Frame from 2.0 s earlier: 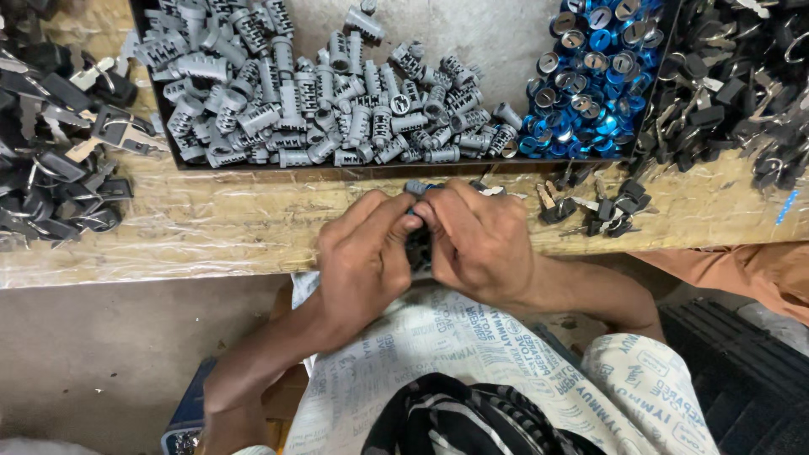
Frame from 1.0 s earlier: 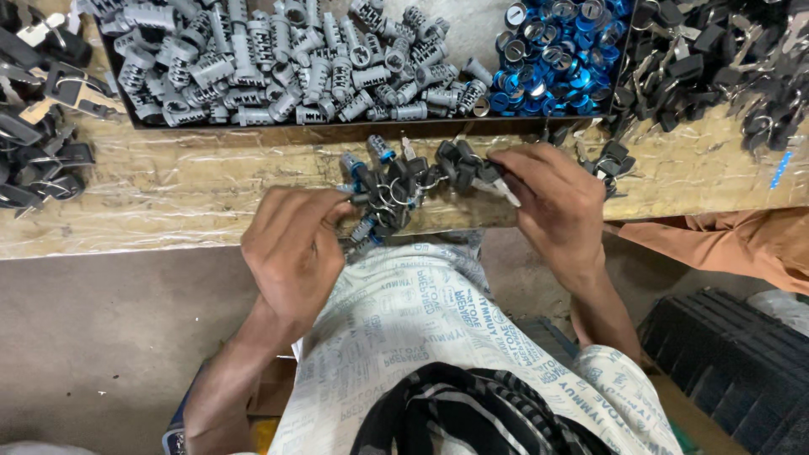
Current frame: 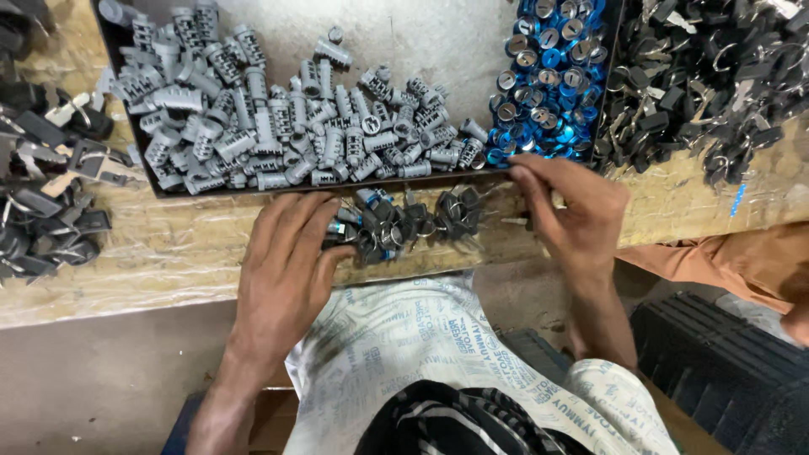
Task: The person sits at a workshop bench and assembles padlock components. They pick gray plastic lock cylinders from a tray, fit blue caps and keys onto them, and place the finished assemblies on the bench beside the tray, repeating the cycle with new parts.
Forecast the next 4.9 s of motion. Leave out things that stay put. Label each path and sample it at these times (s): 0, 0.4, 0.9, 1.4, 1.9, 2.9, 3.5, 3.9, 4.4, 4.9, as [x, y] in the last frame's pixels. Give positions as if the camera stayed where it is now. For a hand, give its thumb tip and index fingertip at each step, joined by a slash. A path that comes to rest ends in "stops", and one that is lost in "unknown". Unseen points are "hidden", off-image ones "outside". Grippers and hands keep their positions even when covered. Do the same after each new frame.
gray lock cylinder with blue cap and keys: [339, 231] [309, 232] [296, 220] stops
black-headed keys on a ring: [525, 220] [527, 202] [527, 202] [527, 202] [527, 202] hidden hidden hidden hidden hidden
small metal shutter plate: hidden hidden hidden [396, 242] [318, 222] [426, 242] [422, 240] [408, 215] [319, 210] [336, 215]
left hand: [345, 250]/[331, 205] [334, 251]/[312, 215] [282, 261]/[290, 237] [380, 250]/[394, 244] [308, 224]/[314, 218] [415, 239]/[418, 245] [408, 237]/[407, 241] [396, 227]/[393, 214] [319, 215]/[314, 211] [334, 218]/[329, 214]
right hand: [518, 167]/[520, 155] [537, 6]/outside outside [412, 242]/[399, 228] outside [446, 238]/[438, 242] [437, 232]/[432, 236] [424, 219]/[427, 213] outside outside

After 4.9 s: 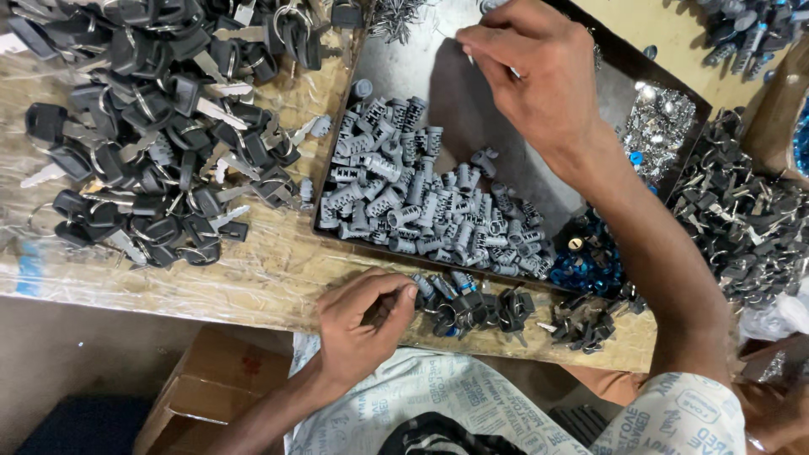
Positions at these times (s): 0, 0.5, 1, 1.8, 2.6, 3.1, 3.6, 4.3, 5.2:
gray plastic lock cylinder: [484, 164] [484, 164] [484, 164] [484, 164] [484, 164] [484, 164] [487, 162] [514, 326] [501, 327]
small metal shutter plate: [413, 287] [413, 275] [404, 261] [476, 332] [474, 335] [462, 317] [416, 322] [497, 326] [478, 316]
small metal pin: [469, 56] [463, 58] [468, 16] [485, 340] [477, 338] [466, 315] hidden hidden hidden
left hand: [410, 289]/[407, 285] [408, 277]/[404, 273] [400, 265]/[398, 259] [459, 326]/[467, 324] [458, 329]/[470, 328] [449, 323]/[459, 313] [413, 321]/[413, 318] [485, 328]/[496, 340] [475, 321]/[472, 326]
right hand: [476, 46]/[461, 38] [489, 65]/[469, 49] [500, 21]/[477, 15] [488, 343]/[502, 338] [479, 336]/[495, 342] [468, 338]/[469, 325] [489, 175]/[495, 141] [504, 321]/[514, 301] [485, 321]/[511, 308]

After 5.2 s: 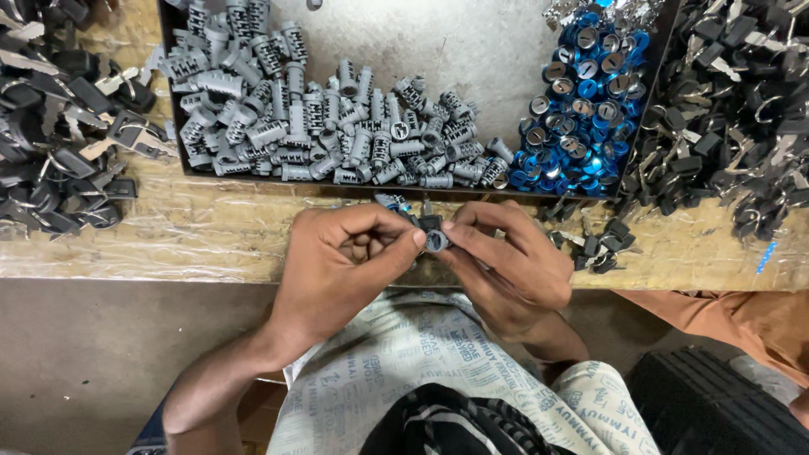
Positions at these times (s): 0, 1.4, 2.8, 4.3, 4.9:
gray plastic lock cylinder: [435, 240] [423, 245] [320, 230] [400, 309] [348, 240]
blue lock cap: hidden hidden [504, 81] [410, 304] [361, 243]
black-headed keys on a ring: hidden hidden hidden [473, 231] [420, 266]
left hand: [418, 241]/[419, 249] [407, 247]/[404, 259] [314, 232]/[307, 221] [418, 308]/[427, 294] [364, 248]/[359, 226]
right hand: [436, 241]/[452, 218] [430, 254]/[437, 233] [529, 135]/[513, 99] [416, 313]/[419, 311] [417, 256]/[418, 243]

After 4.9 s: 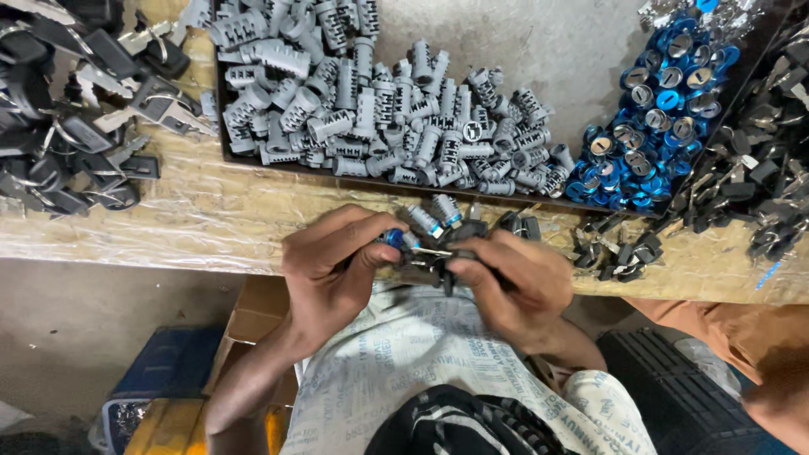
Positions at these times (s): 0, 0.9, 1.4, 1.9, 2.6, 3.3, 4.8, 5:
gray plastic lock cylinder: [391, 238] [436, 208] hidden hidden hidden hidden hidden hidden
blue lock cap: [398, 238] [444, 197] hidden hidden hidden hidden hidden hidden
black-headed keys on a ring: [453, 263] [473, 186] [443, 197] hidden hidden hidden hidden hidden
left hand: [401, 243]/[397, 219] [428, 214]/[428, 196] [408, 196]/[443, 176] [460, 185]/[448, 153] [508, 227]/[523, 208] [480, 147]/[471, 154] [427, 226]/[432, 229] [446, 215]/[460, 220]
right hand: [453, 255]/[456, 241] [466, 182]/[469, 175] [518, 165]/[536, 126] [521, 150]/[535, 97] [552, 102]/[583, 71] [574, 84]/[582, 71] outside [673, 45]/[687, 31]

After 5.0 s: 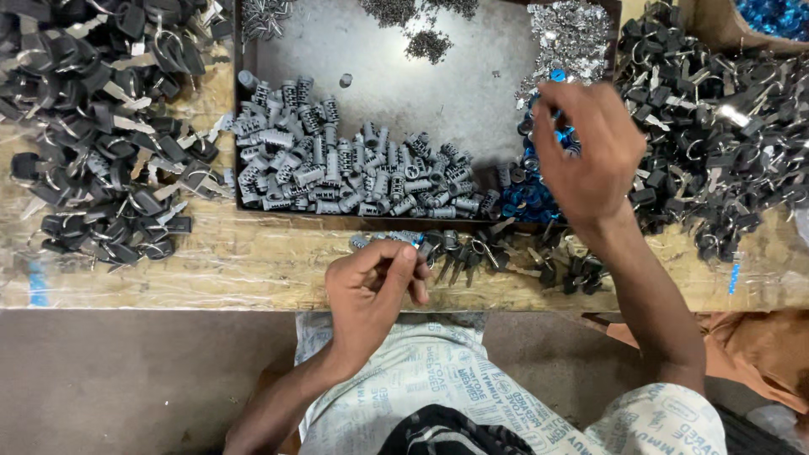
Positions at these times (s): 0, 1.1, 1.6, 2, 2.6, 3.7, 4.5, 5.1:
small metal shutter plate: [538, 96] [364, 252] [432, 262] [438, 264] [409, 206] [467, 261] [377, 252] [362, 248]
left hand: [411, 253]/[425, 258] [357, 258]/[368, 258] [420, 266]/[429, 262] [430, 262]/[430, 266] [396, 209]/[408, 211] [458, 260]/[459, 266] [373, 253]/[376, 254] [357, 248]/[359, 248]
right hand: [539, 112]/[540, 102] [474, 81]/[476, 76] [470, 265]/[460, 270] [458, 263]/[448, 267] [483, 84]/[478, 90] [484, 254]/[474, 263] [475, 135]/[473, 126] [333, 34]/[345, 27]

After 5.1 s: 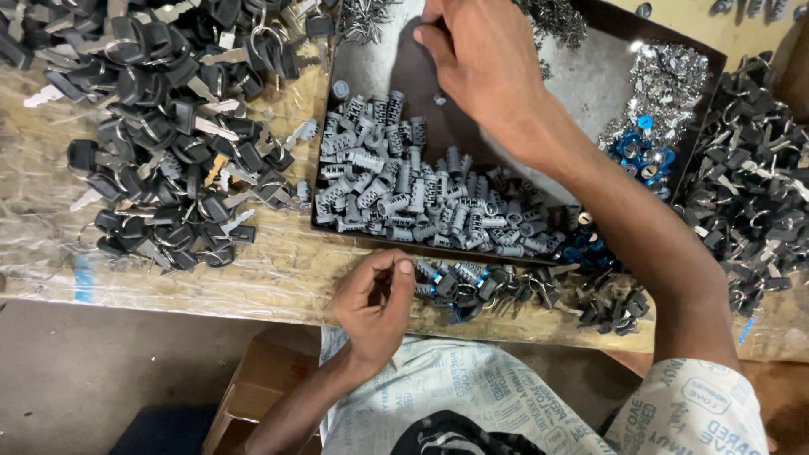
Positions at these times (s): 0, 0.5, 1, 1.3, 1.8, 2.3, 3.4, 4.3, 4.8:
small metal shutter plate: [408, 262] [484, 304] [479, 320] [468, 301] [462, 293] [410, 275] [418, 271] [480, 294] [478, 297]
gray plastic lock cylinder: hidden hidden hidden hidden hidden hidden [526, 154] [488, 301] [488, 307]
left hand: [404, 261]/[406, 261] [469, 306]/[479, 303] [461, 318]/[471, 316] [458, 300]/[464, 291] [455, 300]/[461, 294] [406, 271]/[408, 270] [417, 275]/[425, 279] [475, 298]/[472, 302] [474, 301]/[468, 305]
right hand: [417, 34]/[432, 29] [493, 306]/[505, 304] [491, 324]/[507, 325] [486, 313]/[491, 299] [482, 320]/[475, 296] [463, 175]/[472, 150] [519, 158]/[531, 140] [491, 309]/[503, 286] [490, 321]/[502, 292]

